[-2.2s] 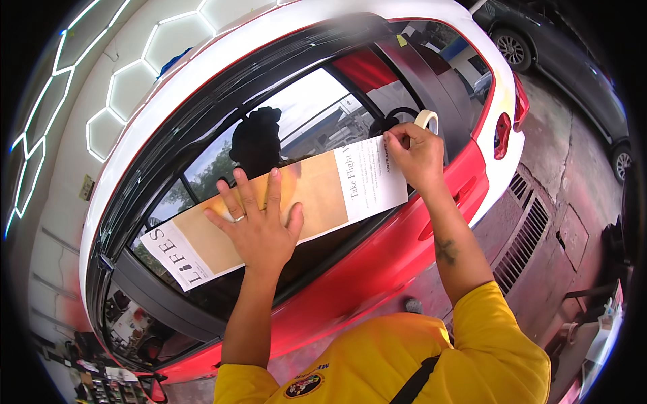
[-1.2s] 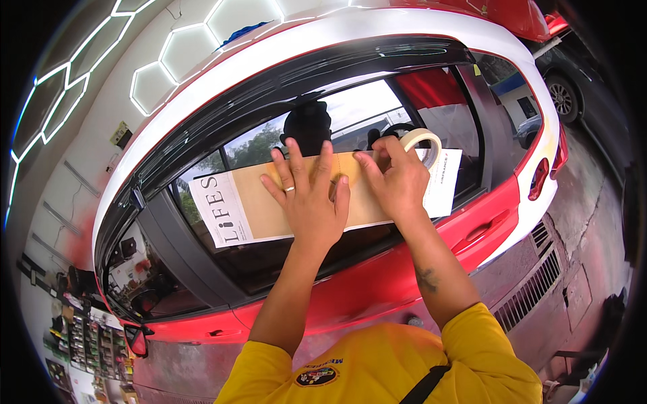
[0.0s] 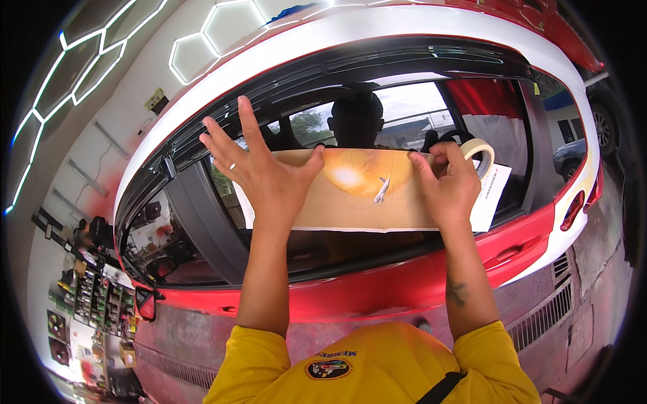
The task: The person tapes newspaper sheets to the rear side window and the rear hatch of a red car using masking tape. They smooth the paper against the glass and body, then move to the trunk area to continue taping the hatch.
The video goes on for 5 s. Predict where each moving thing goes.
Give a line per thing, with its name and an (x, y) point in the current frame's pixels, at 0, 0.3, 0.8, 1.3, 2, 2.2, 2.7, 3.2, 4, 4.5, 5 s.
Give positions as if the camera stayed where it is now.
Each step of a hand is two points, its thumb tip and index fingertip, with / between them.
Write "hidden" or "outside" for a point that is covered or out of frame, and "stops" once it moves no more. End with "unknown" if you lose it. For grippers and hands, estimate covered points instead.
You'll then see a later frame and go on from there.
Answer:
masking tape roll: (476, 159) (478, 158) (483, 156) (476, 157) (479, 157) (479, 156) (482, 157) (449, 146) (524, 168) (531, 185) (509, 223)
newspaper sheet with orange LIFES cover: (369, 190) (367, 189) (358, 188) (368, 192) (367, 190) (365, 190) (373, 186) (371, 187) (388, 187) (394, 188) (395, 191)
left hand: (315, 150)/(244, 96) (284, 151)/(208, 105) (227, 153)/(156, 129) (388, 155)/(351, 88) (291, 150)/(216, 103) (261, 151)/(184, 116) (208, 158)/(146, 146) (394, 189)/(380, 145) (383, 193)/(365, 147) (364, 196)/(346, 150) (372, 199)/(338, 170)
right hand: (412, 158)/(433, 154) (417, 156)/(437, 154) (422, 153)/(441, 152) (414, 156)/(434, 153) (418, 155)/(438, 154) (420, 155)/(440, 153) (422, 154)/(441, 153) (392, 153)/(403, 153) (489, 164)/(492, 164) (504, 171)/(507, 172) (470, 206)/(482, 203)

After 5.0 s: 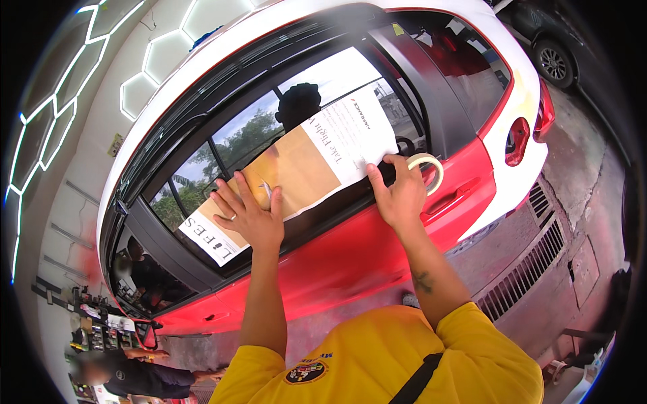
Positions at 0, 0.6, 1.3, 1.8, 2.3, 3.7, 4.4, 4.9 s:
masking tape roll: (424, 175) (424, 218) (421, 275) (418, 263) (434, 256) (424, 209) (491, 178) (467, 187)
newspaper sheet with orange LIFES cover: (288, 177) (309, 225) (355, 285) (384, 279) (375, 274) (348, 312) (361, 301) (359, 297)
left hand: (275, 189)/(236, 173) (290, 268)/(302, 251) (324, 309)/(302, 284) (374, 272)/(381, 266) (349, 265)/(356, 263) (344, 251)/(337, 246) (316, 240)/(306, 230) (316, 238)/(308, 239)
right hand: (370, 169)/(388, 162) (326, 199)/(347, 189) (379, 268)/(383, 264) (366, 281)/(389, 282) (398, 262)/(396, 260) (367, 255)/(366, 244) (449, 210)/(445, 216) (444, 193)/(439, 219)

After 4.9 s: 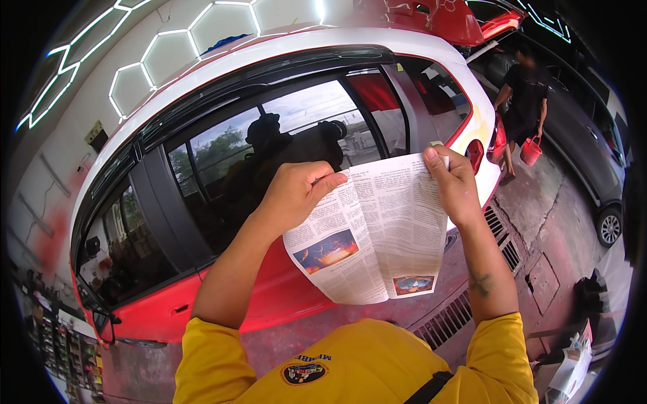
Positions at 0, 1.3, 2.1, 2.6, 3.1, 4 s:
newspaper sheet with orange LIFES cover: (369, 230) (357, 257) (337, 242) (332, 227) (351, 219) (353, 227)
left hand: (341, 181)/(330, 187) (293, 220)/(295, 229) (268, 229)/(284, 224) (265, 214)/(276, 209) (281, 232)/(294, 228) (297, 249)/(302, 245)
right hand: (426, 149)/(422, 171) (422, 185)/(413, 201) (423, 192)/(407, 196) (383, 223)/(381, 209) (410, 198)/(399, 200) (388, 229)/(384, 221)

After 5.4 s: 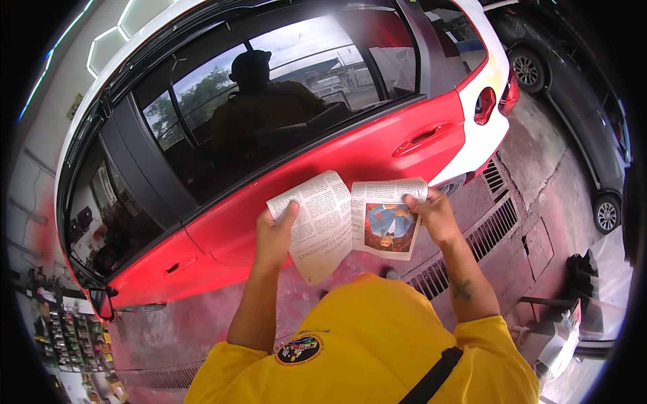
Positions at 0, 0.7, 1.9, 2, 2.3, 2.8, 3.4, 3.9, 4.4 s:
masking tape roll: hidden hidden hidden hidden hidden outside (490, 278) (509, 348) (514, 358)
newspaper sheet with orange LIFES cover: (349, 220) (356, 207) (77, 229) (45, 226) hidden outside hidden hidden hidden
torn newspaper half with portrait photo: hidden hidden (552, 125) (584, 103) hidden hidden hidden hidden hidden
left hand: (294, 201)/(301, 200) (296, 199)/(297, 189) (53, 206)/(63, 200) unknown
right hand: (406, 197)/(402, 195) (411, 181)/(410, 169) (520, 129)/(538, 126) (563, 76)/(586, 88) unknown

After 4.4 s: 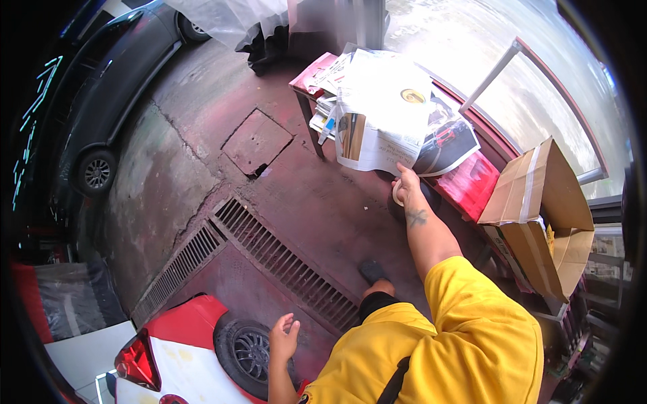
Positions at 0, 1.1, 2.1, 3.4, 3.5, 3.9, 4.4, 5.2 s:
masking tape roll: (398, 193) hidden hidden hidden hidden (87, 376) (100, 399) (94, 389)
newspaper sheet with round bowl photo: (382, 111) (183, 227) (159, 249) hidden hidden hidden hidden outside
left hand: (298, 323)/(292, 315) (132, 303)/(127, 290) outside outside outside outside outside outside
right hand: (395, 160)/(398, 165) (377, 157)/(372, 130) (175, 187)/(166, 192) unknown

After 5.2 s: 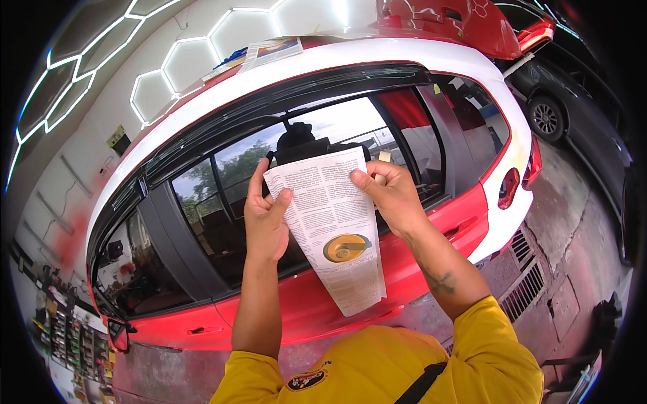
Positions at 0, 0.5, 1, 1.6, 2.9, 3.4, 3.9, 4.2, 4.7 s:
masking tape roll: (384, 160) (384, 162) (404, 158) (356, 130) hidden hidden hidden hidden (376, 230)
newspaper sheet with round bowl photo: (334, 227) (331, 229) (347, 233) (314, 214) (325, 209) (354, 200) (374, 197) (363, 191) (331, 190)
left hand: (289, 191)/(267, 166) (289, 195)/(271, 171) (289, 184)/(294, 193) (271, 216)/(285, 223) (299, 238)/(312, 243) (322, 257)/(330, 269) (318, 264)/(324, 272) (270, 218)/(254, 216) (341, 191)/(327, 157)
right hand: (351, 173)/(348, 181) (353, 173)/(348, 185) (370, 170)/(368, 176) (321, 156)/(317, 152) (356, 211)/(360, 216) (383, 198)/(385, 205) (403, 189)/(404, 198) (389, 201)/(391, 209) (372, 214)/(375, 215)

